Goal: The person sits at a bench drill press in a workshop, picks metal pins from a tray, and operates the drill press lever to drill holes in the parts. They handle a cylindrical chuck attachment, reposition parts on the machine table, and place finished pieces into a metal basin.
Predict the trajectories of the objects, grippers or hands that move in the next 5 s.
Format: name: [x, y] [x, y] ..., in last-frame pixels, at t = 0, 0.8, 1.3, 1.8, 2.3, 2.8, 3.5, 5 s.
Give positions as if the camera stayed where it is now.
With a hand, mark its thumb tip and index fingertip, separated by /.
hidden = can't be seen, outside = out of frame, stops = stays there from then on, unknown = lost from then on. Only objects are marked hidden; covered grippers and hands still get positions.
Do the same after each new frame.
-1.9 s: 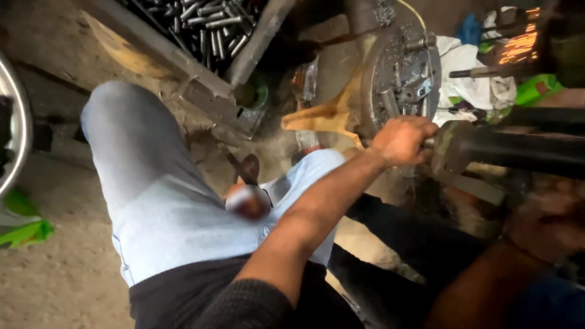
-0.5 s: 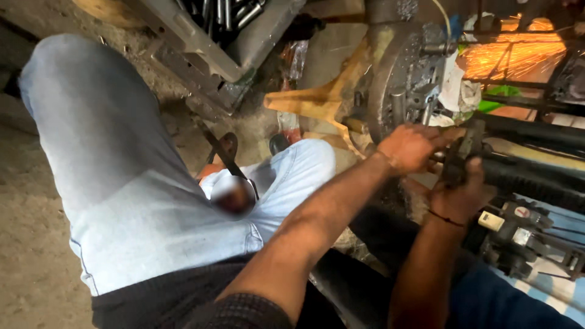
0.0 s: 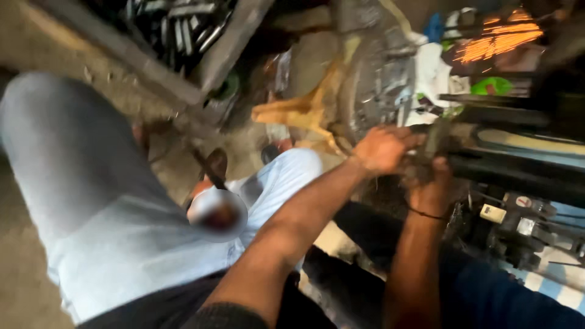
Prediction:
dark cylindrical drill spindle with chuck: [503, 168] [458, 149] [494, 160] [489, 165] [484, 154] [501, 144] [496, 139] [484, 161]
left hand: [407, 164]/[418, 140] [388, 152]/[393, 137] [388, 152]/[393, 133] [371, 153]/[379, 128] [368, 149]/[376, 129] [360, 150]/[368, 129] [375, 141]/[377, 135] [401, 158]/[400, 143]
right hand: [436, 162]/[440, 144] [443, 189]/[465, 174] outside outside outside outside [546, 179]/[540, 163] [411, 165]/[435, 150]

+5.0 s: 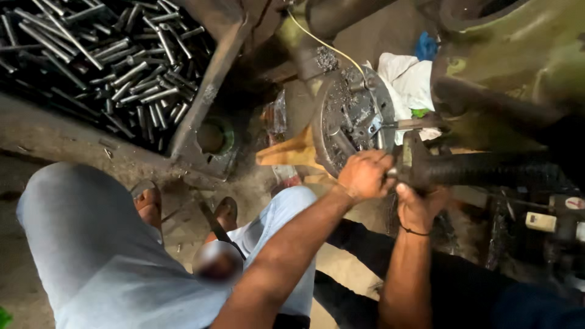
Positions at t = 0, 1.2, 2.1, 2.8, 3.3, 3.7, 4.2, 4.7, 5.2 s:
dark cylindrical drill spindle with chuck: [475, 170] [462, 183] [461, 181] [438, 168] [417, 160] [431, 155] [434, 146] [405, 149] [418, 152]
left hand: [392, 180]/[387, 165] [384, 184]/[391, 160] [375, 190]/[386, 157] [370, 172]/[374, 153] [371, 179]/[381, 151] [379, 172]/[386, 146] [373, 176]/[382, 151] [362, 173]/[364, 147] [364, 176]/[367, 144]
right hand: [401, 186]/[423, 167] [396, 197]/[425, 165] [386, 200]/[419, 158] [364, 169]/[407, 163] [369, 175]/[371, 154] [413, 177]/[400, 148] [413, 175]/[405, 154] [370, 167]/[375, 163] [390, 173]/[384, 157]

